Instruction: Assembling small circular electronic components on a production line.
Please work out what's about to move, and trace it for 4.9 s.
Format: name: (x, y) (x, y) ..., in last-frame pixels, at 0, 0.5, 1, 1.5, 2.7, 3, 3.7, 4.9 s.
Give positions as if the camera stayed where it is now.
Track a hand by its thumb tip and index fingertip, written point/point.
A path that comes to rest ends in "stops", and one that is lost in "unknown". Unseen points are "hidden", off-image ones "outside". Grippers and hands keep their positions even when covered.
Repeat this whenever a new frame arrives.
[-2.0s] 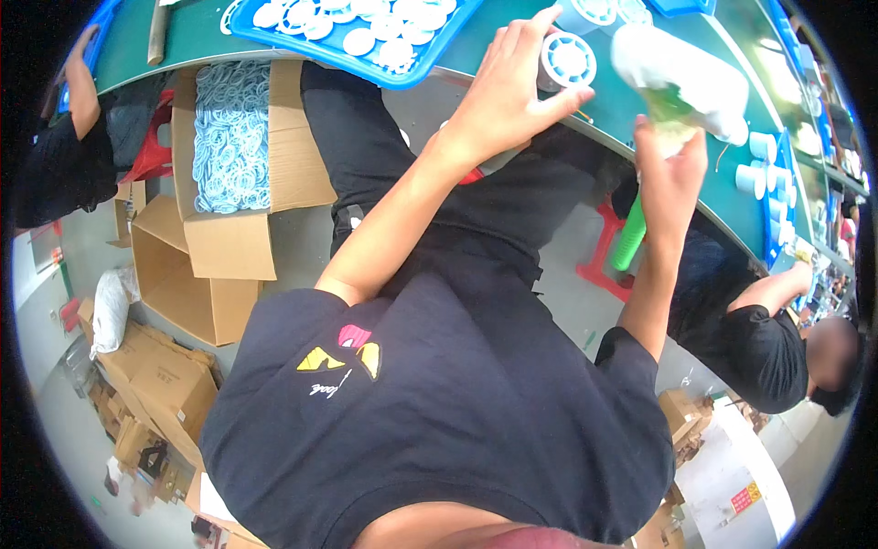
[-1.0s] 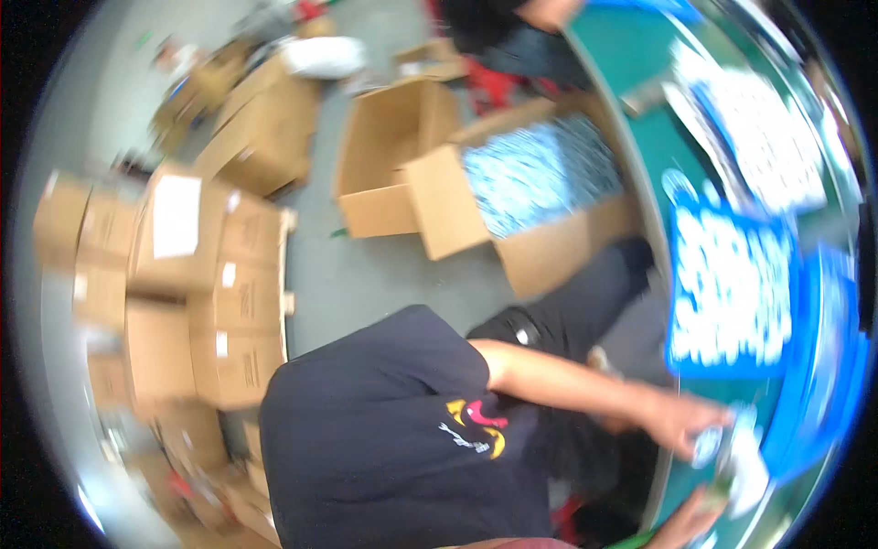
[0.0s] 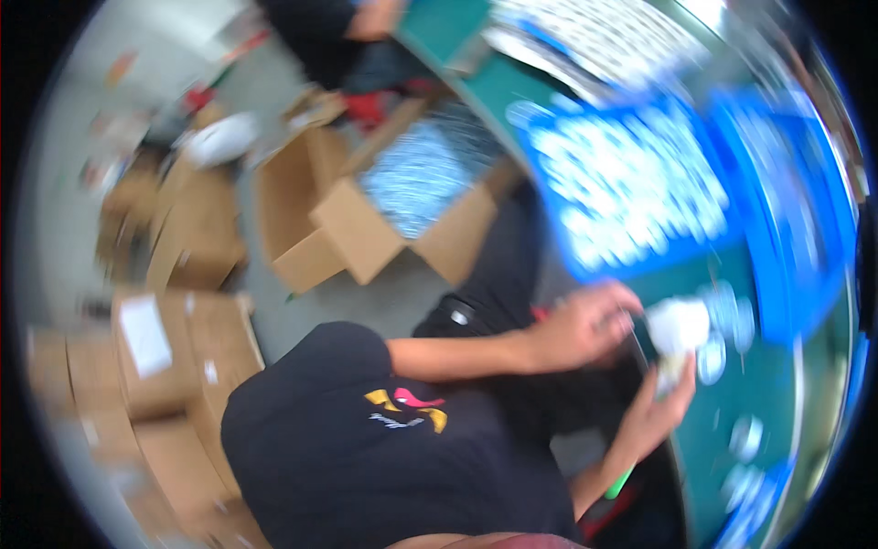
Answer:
white-wrapped mallet with green handle: (674, 354) (717, 423) (729, 419) stops
round pale-blue motor housing with wire: (716, 307) (716, 307) (699, 319) (692, 324) (685, 323) (684, 320) (685, 320) (689, 326)
pale-blue slotted plastic ring: hidden hidden hidden hidden (695, 161) (731, 185) (688, 320) (691, 323)
left hand: (626, 323)/(632, 310) (703, 336)/(720, 266) (675, 340)/(702, 300) (678, 340)/(703, 302) (674, 348)/(694, 298) (672, 345)/(695, 296) (667, 337)/(696, 289) (678, 342)/(702, 304)
right hand: (661, 369)/(692, 353) (703, 427)/(732, 431) (677, 256)/(681, 239) (654, 223)/(660, 209) (686, 174)/(694, 163) (712, 196)/(729, 182) (671, 334)/(702, 305) (679, 329)/(706, 315)

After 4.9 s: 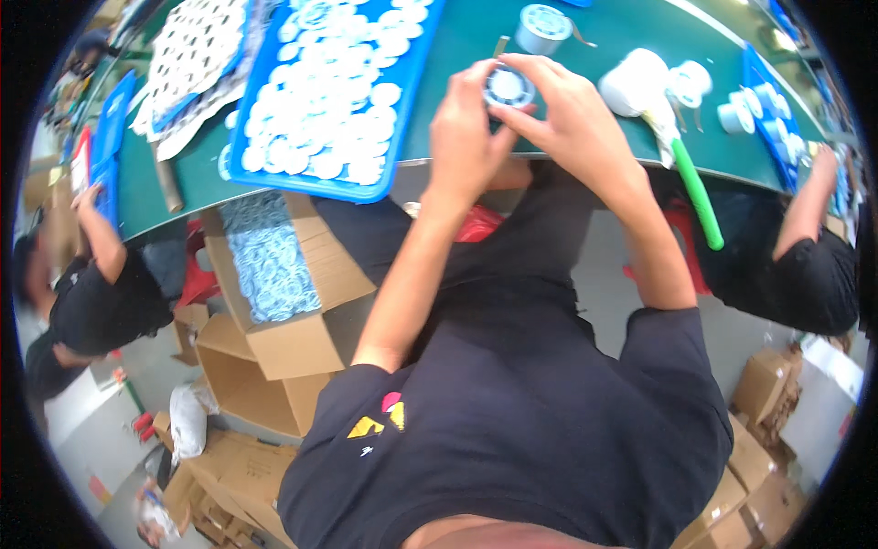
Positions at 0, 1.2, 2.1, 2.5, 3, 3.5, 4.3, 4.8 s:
white-wrapped mallet with green handle: (656, 110) (681, 83) (588, 67) (577, 79) (579, 75) (594, 56) (539, 61) (479, 147)
round pale-blue motor housing with wire: (508, 92) (500, 93) (496, 88) (495, 94) (494, 95) (496, 95) (512, 104) (533, 100)
left hand: (525, 110)/(494, 63) (528, 114)/(485, 62) (514, 107)/(470, 50) (516, 106)/(462, 49) (523, 113)/(470, 50) (523, 114)/(477, 53) (529, 128)/(469, 54) (357, 89)/(414, 47)
right hand: (504, 105)/(509, 64) (663, 89)/(695, 74) (594, 80)/(613, 82) (584, 98)/(605, 92) (595, 95)/(604, 79) (604, 75)/(615, 72) (541, 77)/(564, 57) (503, 169)/(500, 118)

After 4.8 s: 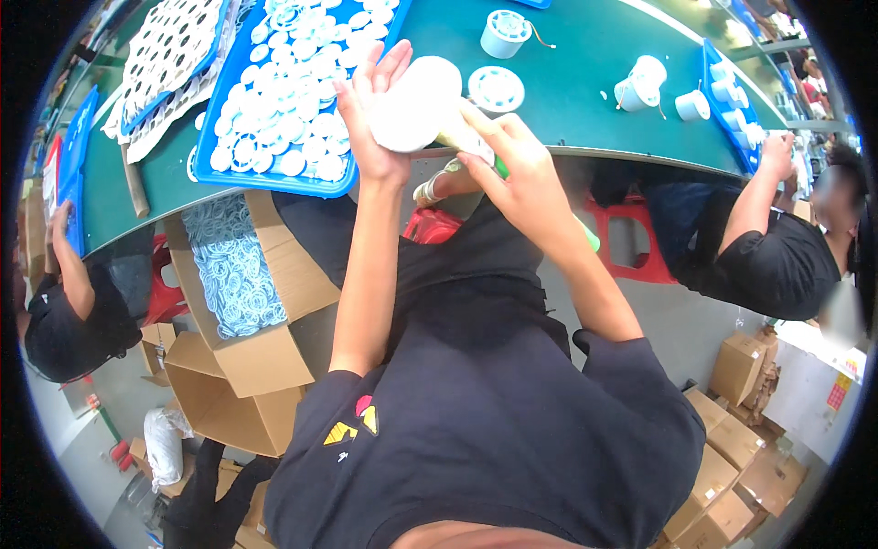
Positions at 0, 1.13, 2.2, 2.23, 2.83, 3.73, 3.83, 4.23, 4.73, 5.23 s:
white-wrapped mallet with green handle: (446, 124) (604, 93) stops
round pale-blue motor housing with wire: (505, 33) (448, 79) stops
small white plastic disc: hidden hidden (467, 47) (464, 55) (434, 78) (447, 75) stops
pale-blue slotted plastic ring: hidden hidden hidden hidden hidden outside outside (443, 74) (446, 80) (446, 81)
left hand: (327, 82)/(381, 45) (470, 97)/(425, 51) (477, 103)/(444, 58) (475, 104)/(442, 58) (465, 106)/(437, 59) (474, 106)/(412, 43) (473, 106)/(405, 41) (466, 107)/(405, 40) (460, 109)/(410, 41) (461, 105)/(418, 59)
right hand: (467, 158)/(464, 108) (434, 43)/(443, 56) (479, 55)/(465, 34) (477, 61)/(463, 38) (425, 61)/(411, 36) (315, 2)/outside (364, 5)/outside (451, 96)/(451, 30) (450, 106)/(442, 46) (447, 106)/(439, 55)

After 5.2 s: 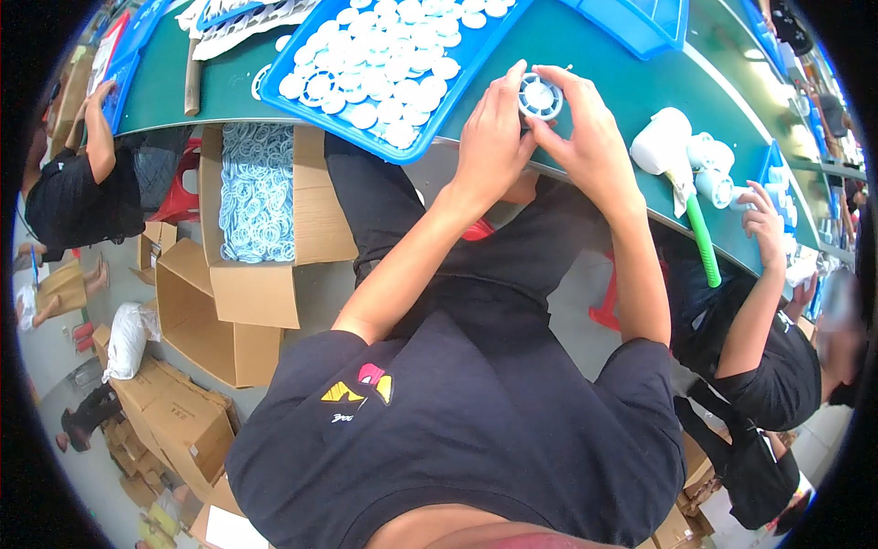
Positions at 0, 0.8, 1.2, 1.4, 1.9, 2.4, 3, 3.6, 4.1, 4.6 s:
white-wrapped mallet with green handle: (675, 167) (675, 167) (690, 134) (679, 120) (658, 82) (661, 84) (633, 86) (653, 68) (646, 64) (625, 68)
left hand: (542, 123)/(521, 65) (562, 123)/(525, 73) (562, 123)/(523, 71) (561, 123)/(523, 71) (556, 128)/(531, 71) (557, 121)/(537, 69) (558, 120)/(527, 60) (559, 122)/(522, 61) (561, 123)/(522, 63) (550, 124)/(516, 65)
right hand: (532, 119)/(543, 70) (665, 176)/(691, 167) (678, 149)/(697, 153) (672, 134)/(690, 128) (642, 105)/(650, 93) (643, 106)/(651, 92) (640, 104)/(649, 87) (650, 89)/(659, 73) (649, 84)/(659, 70) (636, 85)/(647, 64)

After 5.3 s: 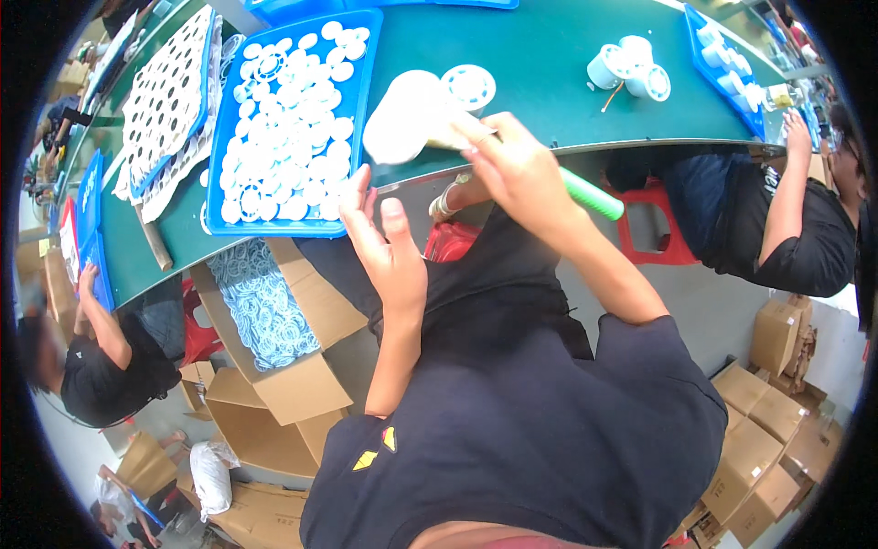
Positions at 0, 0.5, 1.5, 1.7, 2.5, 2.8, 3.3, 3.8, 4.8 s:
white-wrapped mallet with green handle: (446, 130) (543, 72) (575, 45) (575, 45) (575, 45) (575, 45) (575, 45) (575, 45) hidden
pair of pale-blue cylindrical housings: hidden hidden outside outside outside outside outside (417, 59) (432, 53)
pair of pale-blue cylindrical housings: hidden outside outside outside outside outside outside outside (497, 59)
left hand: (381, 200)/(359, 170) (525, 117)/(483, 72) (423, 228)/(415, 225) (437, 216)/(432, 215) (434, 244)/(426, 239) (434, 233)/(428, 208) (400, 111)/(398, 69) (452, 90)/(414, 51) (472, 113)/(410, 67)
right hand: (473, 157)/(460, 125) (572, 94)/(558, 60) outside outside outside outside outside outside (510, 45)/(500, 38)

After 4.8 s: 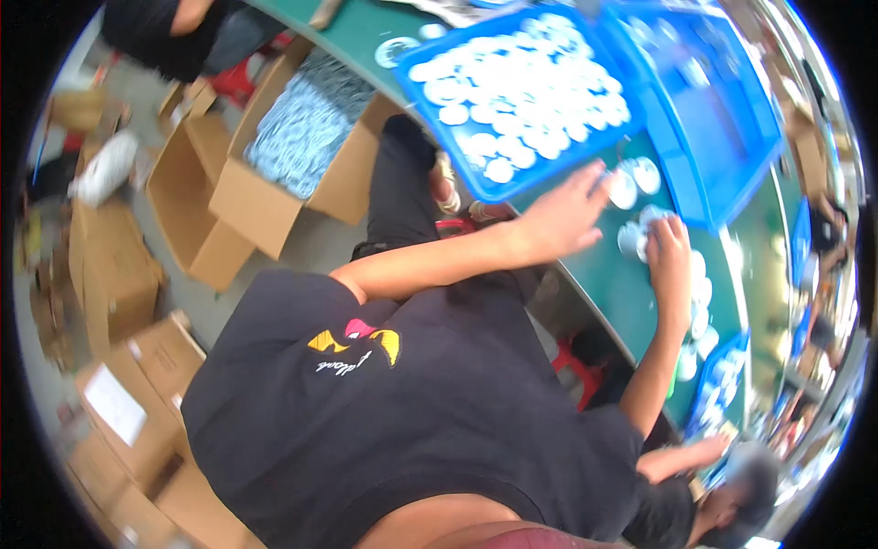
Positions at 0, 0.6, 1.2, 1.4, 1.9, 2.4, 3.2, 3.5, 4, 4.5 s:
handful of pale-blue plastic rings: hidden hidden (318, 154) (318, 154) (319, 154) (313, 158) (302, 128) (281, 113) (246, 75) (603, 26)
left hand: (599, 238)/(614, 178) (304, 168)/(305, 173) (313, 156)/(295, 162) (302, 153)/(286, 164) (307, 156)/(293, 170) (304, 162)/(294, 171) (304, 130)/(298, 133) (289, 116)/(282, 115) (256, 74)/(246, 66) (594, 7)/outside
right hand: (658, 238)/(660, 229) (316, 153)/(333, 138) (331, 139)/(364, 122) (331, 129)/(369, 124) (324, 141)/(357, 136) (315, 147)/(347, 150) (301, 119)/(315, 130) (291, 104)/(293, 113) (266, 57)/(257, 64) (613, 4)/outside

